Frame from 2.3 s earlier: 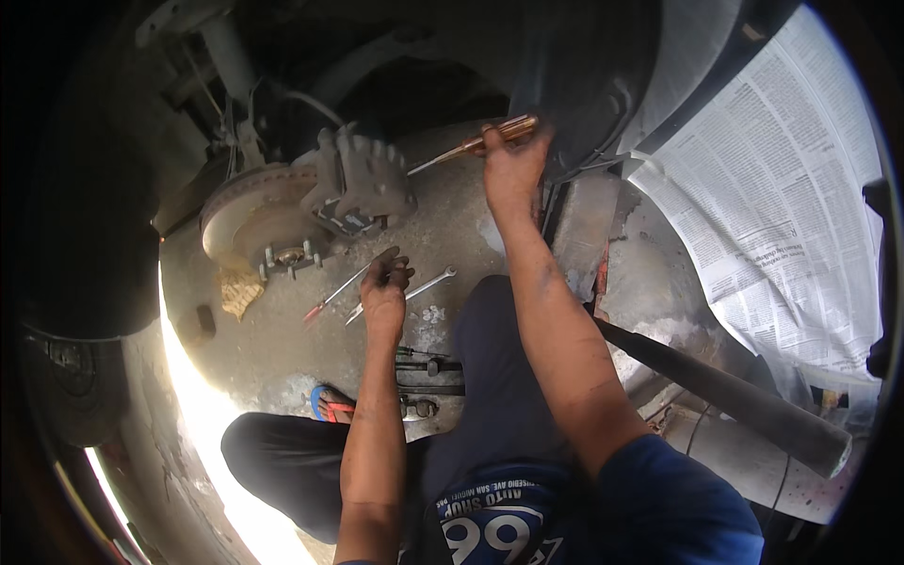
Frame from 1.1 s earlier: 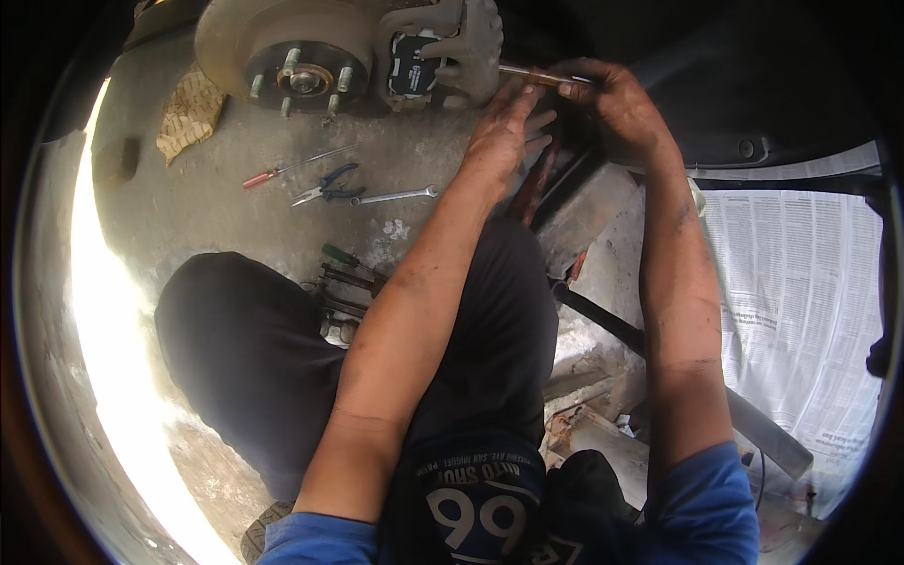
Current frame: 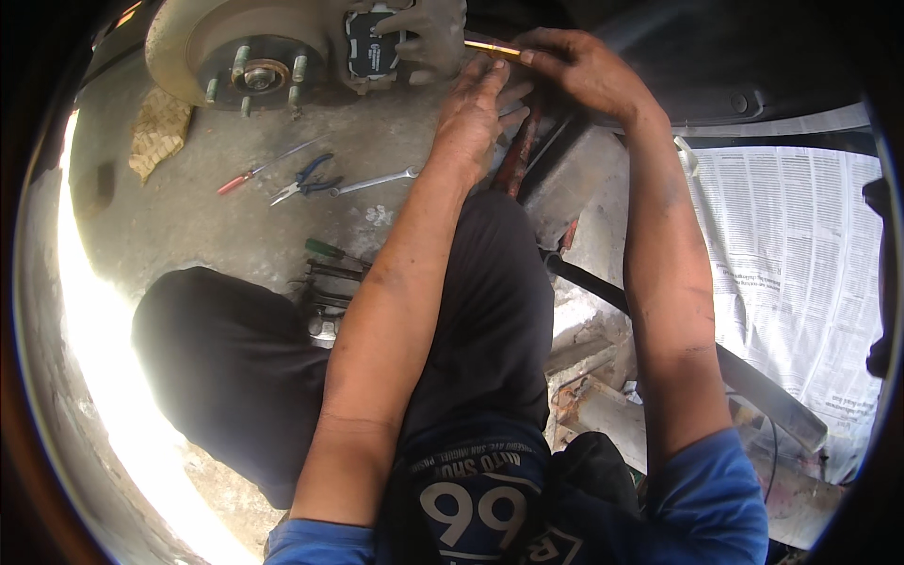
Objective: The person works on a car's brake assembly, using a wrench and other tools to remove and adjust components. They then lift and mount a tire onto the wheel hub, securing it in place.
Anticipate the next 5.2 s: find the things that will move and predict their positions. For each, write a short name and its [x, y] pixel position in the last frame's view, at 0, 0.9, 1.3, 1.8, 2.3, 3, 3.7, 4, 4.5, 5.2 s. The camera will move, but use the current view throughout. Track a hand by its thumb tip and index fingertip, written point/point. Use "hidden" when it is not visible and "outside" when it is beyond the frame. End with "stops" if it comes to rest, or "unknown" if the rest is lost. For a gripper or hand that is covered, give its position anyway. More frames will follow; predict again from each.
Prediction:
amber-handled screwdriver: [506, 51] [516, 58] [510, 59] [519, 61] [522, 70] [523, 64] [536, 54] [475, 103] [411, 165] [430, 182]
large bolt with crossbar (piston press tool): [338, 273] [338, 273] [338, 273] [338, 273] [338, 273] [338, 273] [338, 273] [338, 273] [338, 273] [392, 241]
left hand: [504, 63]/[492, 54] [512, 30]/[521, 36] [500, 17]/[524, 32] [515, 25]/[518, 32] [515, 26]/[517, 34] [514, 28]/[517, 36] [516, 96]/[498, 122] outside [485, 2]/outside [351, 274]/[359, 241]
right hand: [525, 56]/[522, 42] [506, 65]/[519, 48] [496, 68]/[520, 61] [504, 57]/[532, 61] [510, 60]/[529, 67] [501, 58]/[530, 67] [576, 65]/[585, 46] outside [402, 189]/[414, 182] [394, 260]/[385, 255]

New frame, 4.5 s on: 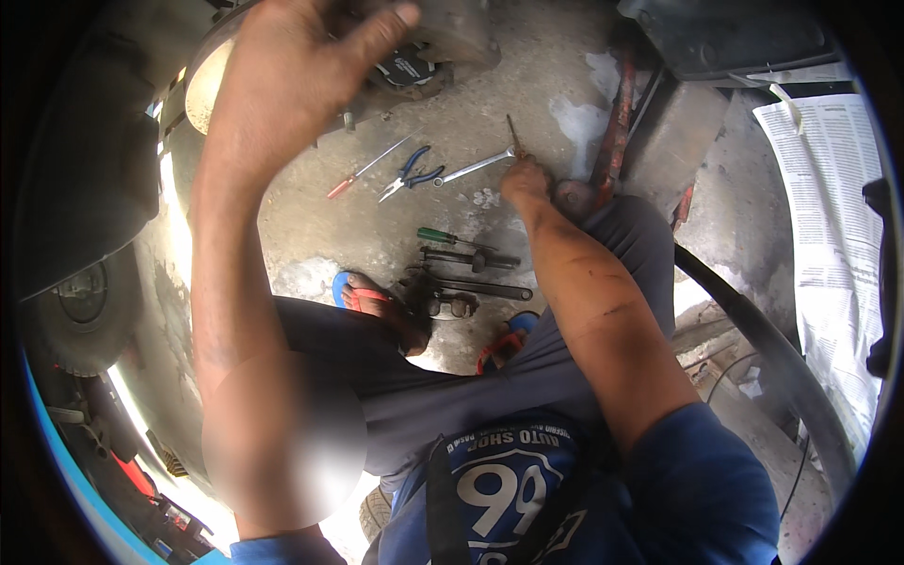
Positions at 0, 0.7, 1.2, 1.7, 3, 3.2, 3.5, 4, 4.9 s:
amber-handled screwdriver: [517, 148] [524, 171] stops
large bolt with crossbar (piston press tool): [472, 260] [466, 250] [723, 113] [704, 193] hidden hidden hidden hidden hidden
grey brake caliper: [449, 35] [449, 35] [449, 35] [411, 7] outside outside outside outside outside
left hand: [442, 11]/outside [456, 270]/[466, 236] [554, 142]/[535, 128] [509, 56]/[509, 35] unknown
right hand: [510, 175]/[523, 166] [497, 254]/[491, 248] [568, 140]/[545, 128] [544, 139]/[540, 144] outside outside outside outside [518, 13]/[498, 18]

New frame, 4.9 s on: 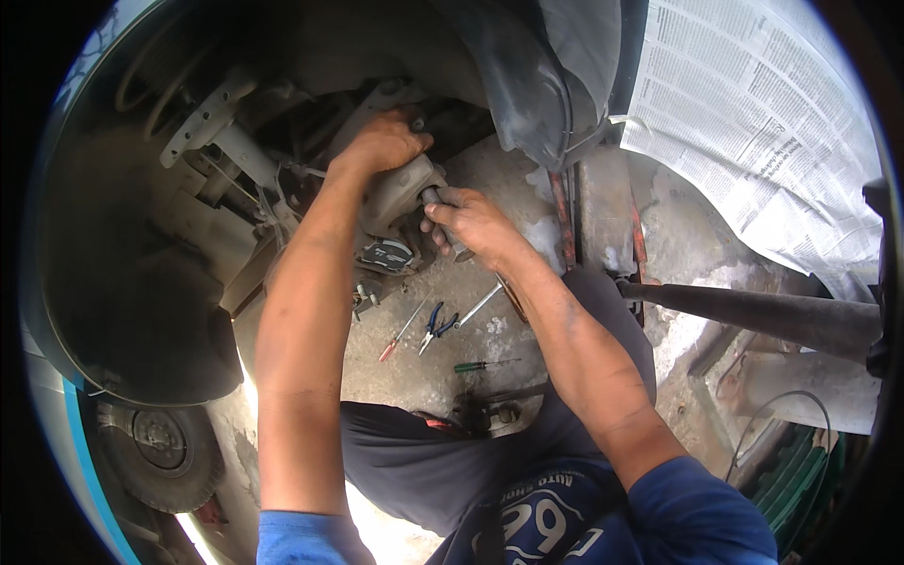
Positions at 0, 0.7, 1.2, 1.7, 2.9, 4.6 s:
large bolt with crossbar (piston press tool): [445, 222] [429, 263] [429, 260] [436, 267] [440, 271] [444, 276]
grey brake caliper: [398, 184] [396, 223] stops
left hand: [425, 140]/[413, 116] [440, 205]/[426, 188] [409, 267]/[423, 269] [427, 245]/[437, 254] [433, 252]/[444, 255] [447, 267]/[441, 272]
right hand: [425, 208]/[420, 213] [419, 252]/[410, 258] [421, 269]/[436, 265] [430, 268]/[437, 287] [447, 281]/[436, 294] [433, 304]/[453, 286]

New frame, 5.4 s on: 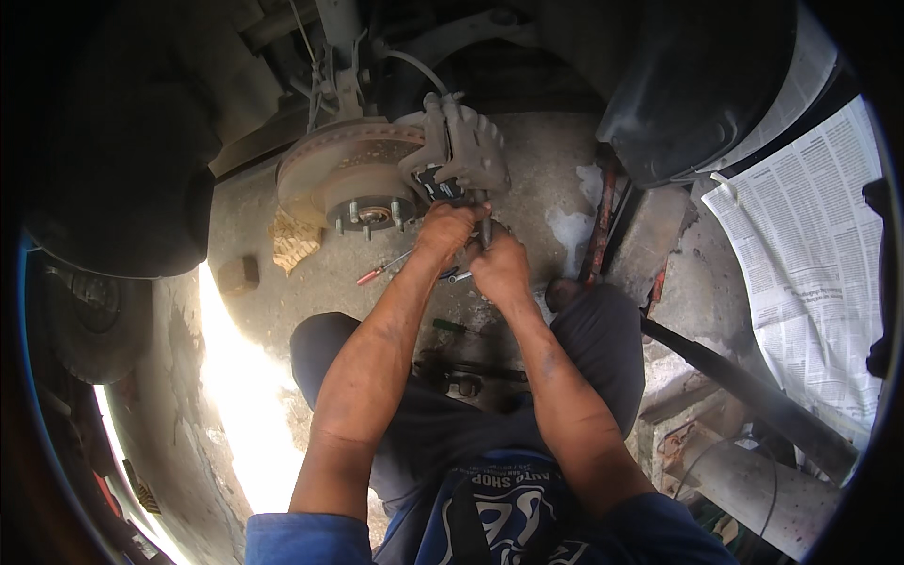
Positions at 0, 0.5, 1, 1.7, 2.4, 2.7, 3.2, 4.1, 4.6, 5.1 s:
large bolt with crossbar (piston press tool): [484, 223] [486, 224] [488, 219] [486, 221] [491, 221] [489, 219] [476, 193] [488, 200] [484, 209] [489, 216]
long adjustable wrench: [483, 371] [483, 371] [483, 371] [455, 339] [602, 228] [555, 213] [485, 207] [458, 267] [576, 220] [509, 258]
left hand: [482, 206]/[472, 213] [486, 203]/[479, 217] [496, 235]/[484, 224] [490, 238]/[489, 232] [487, 202]/[508, 211] [491, 200]/[512, 211] [487, 204]/[504, 210] [492, 209]/[491, 206] [505, 209]/[487, 215] [522, 231]/[493, 223]
right hand: [469, 243]/[474, 237] [467, 245]/[462, 240] [490, 302]/[497, 290] [462, 357]/[459, 348] [603, 228]/[592, 220] [548, 226]/[549, 215] [478, 256]/[477, 238] [520, 240]/[519, 233] [567, 231]/[567, 220] [497, 270]/[505, 265]

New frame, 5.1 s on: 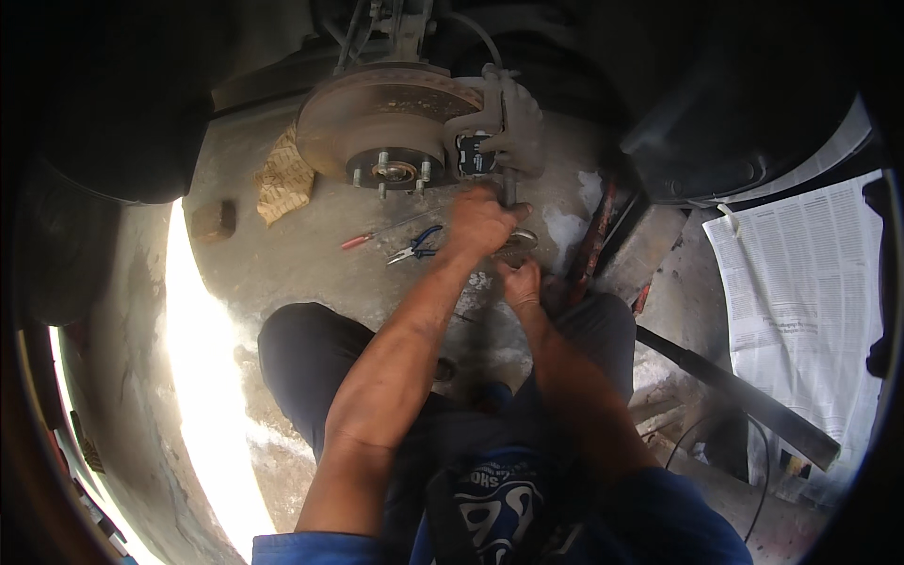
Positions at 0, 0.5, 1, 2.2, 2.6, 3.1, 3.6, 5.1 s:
long adjustable wrench: [520, 243] [485, 254] [435, 265] [593, 231] [572, 249] [519, 256] [411, 249] [583, 249]
left hand: [533, 220]/[502, 207] [534, 213]/[498, 204] [391, 263]/[416, 265] [710, 260]/[717, 215] [650, 301]/[658, 275] [549, 300]/[552, 312] [315, 258]/[345, 239] [508, 207]/[517, 214]
right hand: [491, 256]/[498, 252] [445, 252]/[438, 246] [430, 249]/[424, 246] [725, 169]/[730, 144] [588, 276]/[600, 244] [493, 256]/[502, 267] [416, 278]/[426, 261] [612, 260]/[627, 236]

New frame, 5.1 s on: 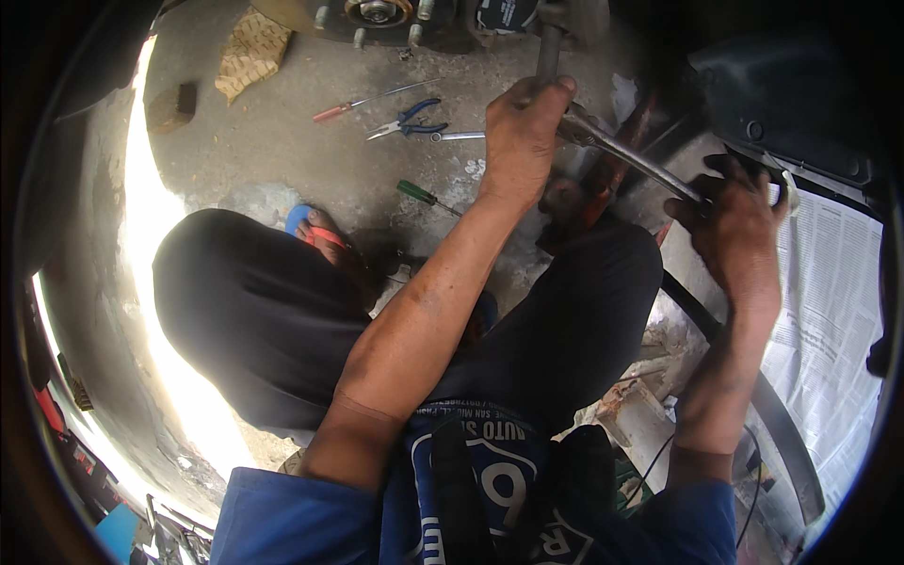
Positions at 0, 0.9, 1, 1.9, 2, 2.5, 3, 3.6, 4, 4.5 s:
long adjustable wrench: [650, 169] [428, 129] [411, 112] [582, 145] [562, 140] [484, 133] [423, 52] [607, 148] [480, 145] [400, 76]
left hand: [564, 82]/[568, 98] [341, 126]/[382, 124] [290, 95]/[312, 93] [696, 202]/[693, 169] [648, 174]/[635, 145] [430, 141]/[454, 151] outside [710, 204]/[701, 170] [476, 166]/[498, 177] [227, 36]/[268, 24]
right hand: [679, 195]/[703, 174] [390, 115]/[379, 111] [358, 131]/[374, 123] [557, 179]/[580, 142] [525, 157]/[546, 146] [469, 123]/[484, 117] [445, 176]/[454, 164] [578, 162]/[612, 94] [459, 119]/[463, 124] [388, 147]/[392, 135]

